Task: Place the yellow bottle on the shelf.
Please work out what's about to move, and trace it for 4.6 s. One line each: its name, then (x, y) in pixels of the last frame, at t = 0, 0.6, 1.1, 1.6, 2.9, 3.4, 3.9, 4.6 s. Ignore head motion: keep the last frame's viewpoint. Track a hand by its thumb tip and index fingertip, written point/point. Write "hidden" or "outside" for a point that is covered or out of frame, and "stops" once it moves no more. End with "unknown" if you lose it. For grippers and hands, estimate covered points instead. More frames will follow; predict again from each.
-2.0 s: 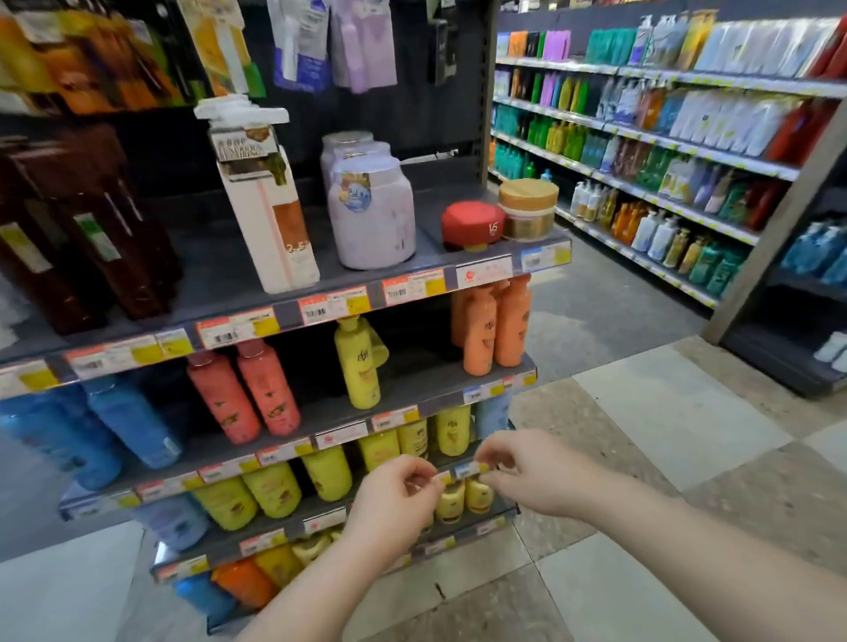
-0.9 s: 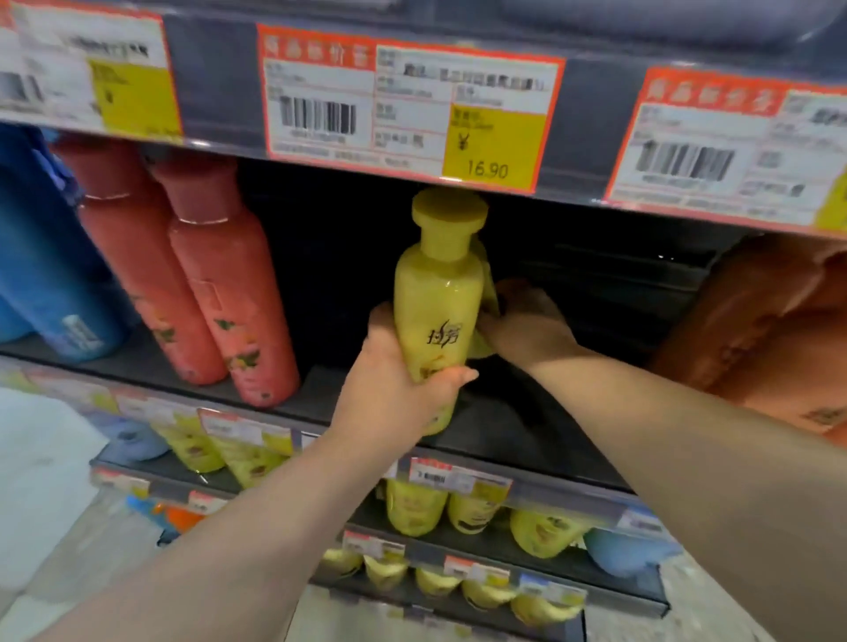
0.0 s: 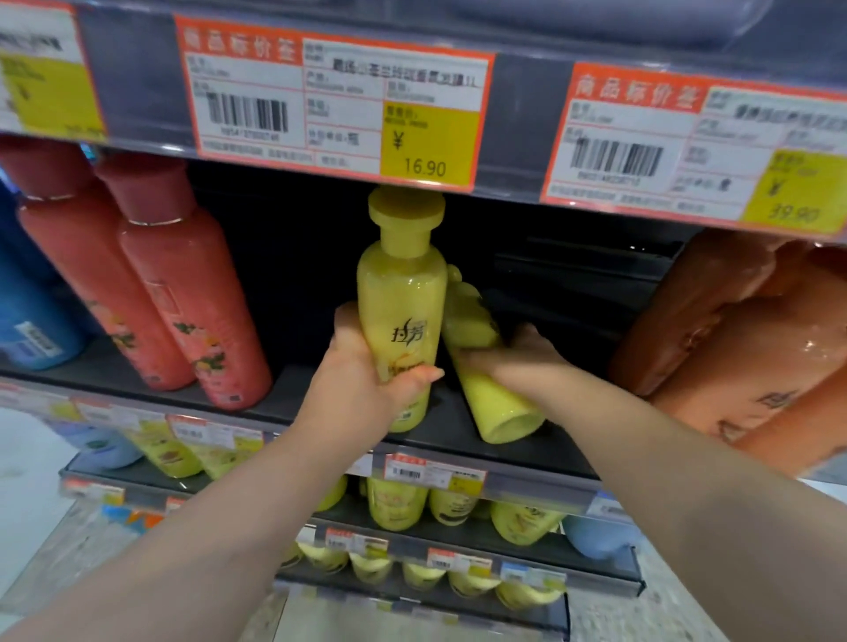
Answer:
yellow shampoo bottle: (401, 311) (398, 312) (400, 312) (400, 314) (407, 310) (401, 311) (410, 315) (398, 329)
yellow shampoo bottle: (484, 360) (490, 329) (480, 379) (483, 344) (523, 329) (517, 327) (523, 333) (502, 343)
left hand: (437, 367)/(381, 315) (436, 370)/(379, 316) (433, 370)/(383, 319) (433, 374)/(383, 319) (431, 382)/(393, 316) (428, 384)/(384, 312) (434, 382)/(393, 336) (328, 422)/(297, 370)
right hand: (446, 350)/(506, 333) (480, 346)/(513, 301) (441, 349)/(492, 330) (455, 345)/(483, 326) (461, 414)/(501, 353) (456, 412)/(501, 354) (464, 412)/(510, 361) (482, 457)/(514, 405)

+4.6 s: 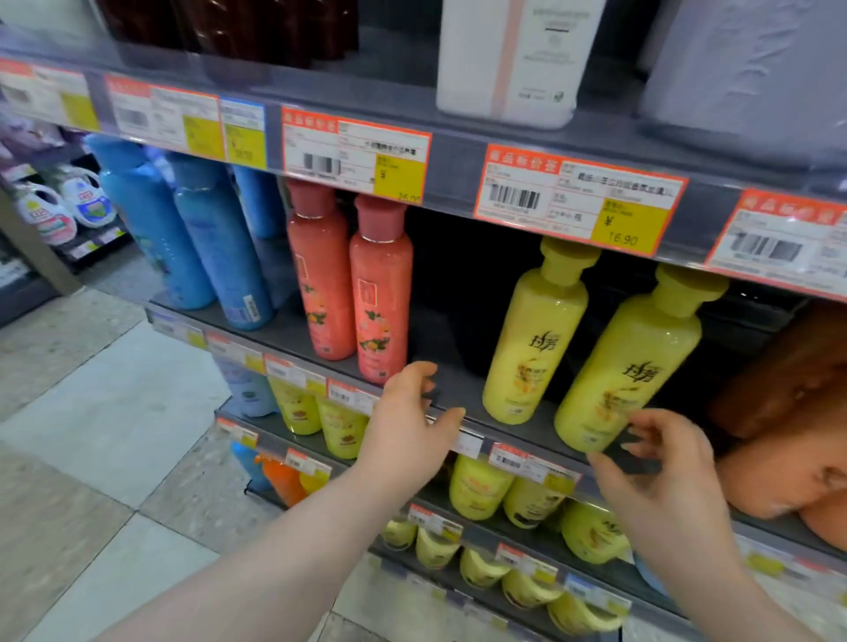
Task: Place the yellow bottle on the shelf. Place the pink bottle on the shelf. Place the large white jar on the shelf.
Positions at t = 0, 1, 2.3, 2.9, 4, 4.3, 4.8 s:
pink bottle: (322, 275) (316, 253) (465, 295) stops
large white jar: (754, 73) (754, 73) (754, 73) (754, 73) (754, 73) (783, 43) (775, 45)
left hand: (459, 403)/(436, 358) (348, 347)/(327, 299) (336, 393)/(322, 357) unknown
right hand: (587, 453)/(622, 414) (353, 358)/(396, 333) (393, 414)/(441, 373) unknown

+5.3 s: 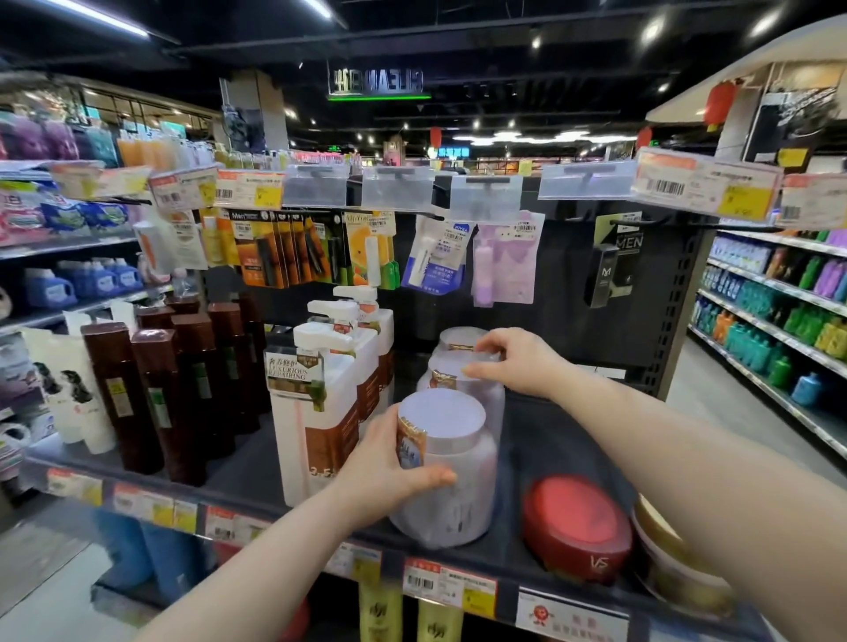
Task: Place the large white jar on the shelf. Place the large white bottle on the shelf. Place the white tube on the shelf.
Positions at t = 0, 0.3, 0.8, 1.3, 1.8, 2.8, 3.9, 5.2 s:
left hand: (461, 469)/(427, 398) (458, 469)/(420, 393) (457, 470)/(421, 394) (453, 466)/(418, 387) (453, 470)/(425, 398) (425, 460)/(387, 410) (324, 449)/(319, 405) outside
right hand: (461, 368)/(470, 349) (441, 387)/(453, 354) (445, 387)/(449, 358) (479, 398)/(482, 362) (575, 551)/(530, 471) (457, 434)/(450, 395) (323, 411)/(346, 419) (15, 588)/(98, 527)

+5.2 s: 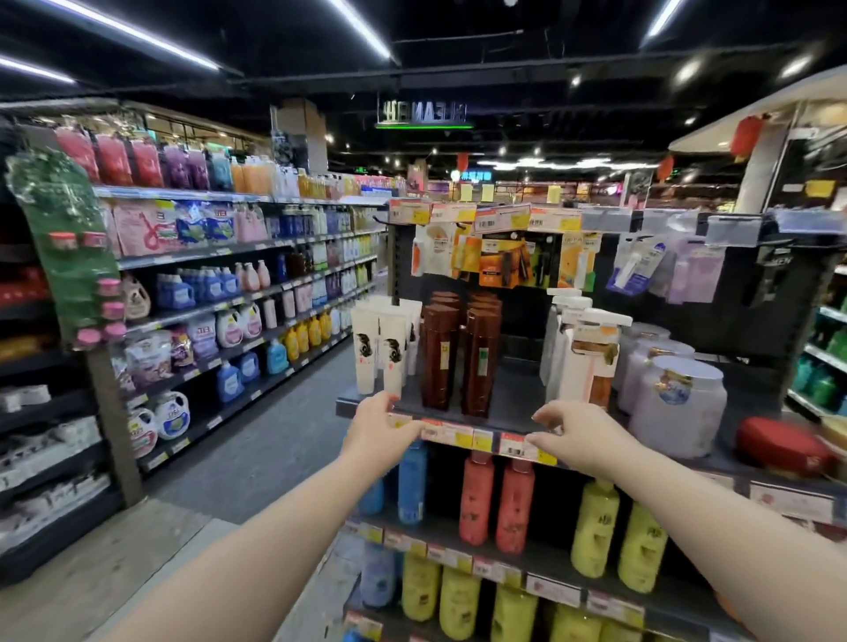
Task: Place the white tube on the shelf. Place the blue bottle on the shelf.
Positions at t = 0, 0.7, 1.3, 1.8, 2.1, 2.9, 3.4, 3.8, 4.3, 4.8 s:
blue bottle: (372, 498) (372, 498) (372, 498) (372, 498) (372, 498) (372, 498) (372, 498) (372, 498) (372, 449) (372, 451)
blue bottle: (412, 483) (412, 483) (412, 483) (412, 483) (412, 483) (412, 483) (412, 483) (412, 483) (416, 463) (417, 463)
left hand: (420, 418)/(398, 395) (344, 394)/(334, 373) (369, 383)/(354, 366) (370, 381)/(363, 374) (368, 384)/(361, 374) (359, 441)/(356, 436) (386, 499)/(375, 477) (382, 492)/(350, 457) (388, 485)/(363, 468) (380, 484)/(361, 475)
right hand: (524, 431)/(530, 411) (384, 409)/(399, 401) (377, 389)/(404, 377) (382, 382)/(399, 380) (379, 384)/(397, 380) (389, 443)/(401, 436) (417, 515)/(430, 501) (403, 512)/(437, 483) (394, 488)/(428, 484) (399, 495)/(427, 480)

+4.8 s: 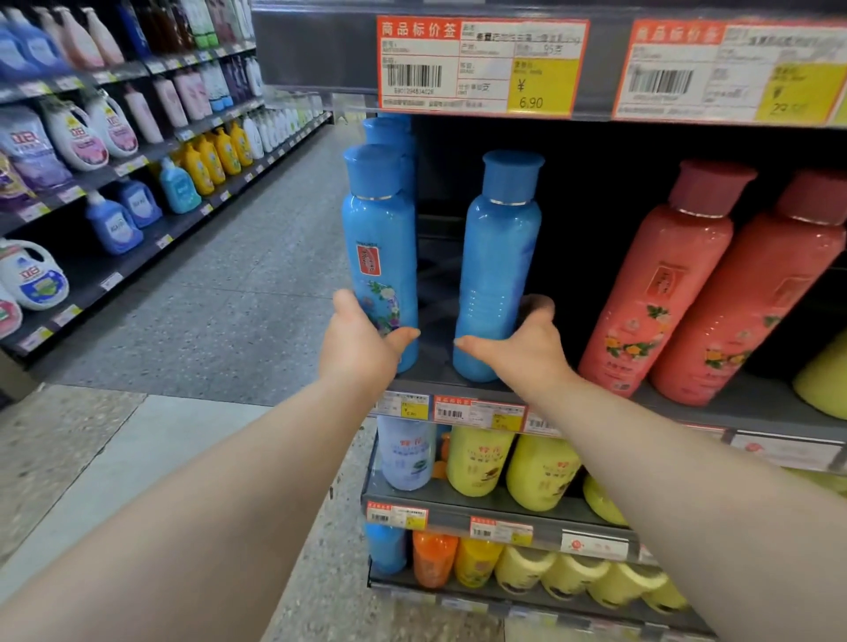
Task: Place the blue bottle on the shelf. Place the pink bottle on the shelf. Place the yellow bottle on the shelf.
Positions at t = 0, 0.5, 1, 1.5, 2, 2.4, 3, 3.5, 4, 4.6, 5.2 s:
yellow shampoo bottle: (826, 380) (826, 380) (826, 380) (826, 380) (826, 380) (826, 380) (826, 380) (826, 380) (826, 380) (821, 305) (828, 302)
pink bottle: (659, 282) (659, 282) (659, 282) (659, 282) (659, 282) (659, 282) (628, 278) (620, 305) stops
pink bottle: (750, 294) (750, 294) (750, 294) (750, 294) (750, 294) (750, 294) (719, 287) (737, 292) stops
blue bottle: (381, 255) (380, 255) (392, 260) (389, 259) (391, 291) (391, 291) (391, 291) (391, 291) hidden hidden hidden
blue bottle: (498, 265) (498, 266) (497, 271) (495, 272) (487, 284) (487, 284) (487, 284) (487, 284) (487, 284) hidden hidden
left hand: (412, 321)/(366, 309) (412, 320)/(366, 309) (426, 331)/(379, 309) (426, 331)/(379, 308) (418, 361)/(371, 326) (605, 411)/(570, 361) (633, 366)/(588, 332) (607, 399)/(561, 352) outside/(812, 387) outside/(808, 365) outside/(800, 365)
right hand: (457, 338)/(509, 300) (460, 339)/(490, 303) (466, 358)/(490, 309) (463, 356)/(490, 316) (506, 366)/(531, 325) (711, 376)/(724, 369) (676, 379)/(686, 345) (737, 388)/(727, 350) outside outside outside

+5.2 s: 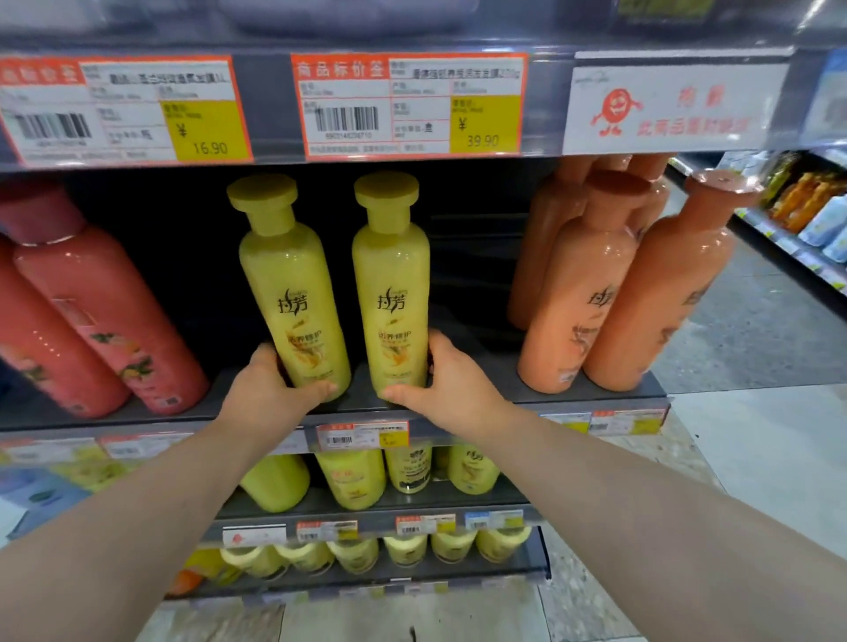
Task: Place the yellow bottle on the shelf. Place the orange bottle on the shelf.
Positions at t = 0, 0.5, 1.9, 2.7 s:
orange shampoo bottle: (580, 286) (580, 286) (559, 287) (553, 288)
orange shampoo bottle: (662, 285) (662, 285) (644, 284) (641, 282)
left hand: (334, 381)/(301, 355) (407, 391)/(386, 366) (567, 374)/(525, 339) (569, 373)/(513, 342)
right hand: (379, 388)/(405, 335) (531, 394)/(539, 349) (601, 377)/(625, 321) (602, 373)/(625, 319)

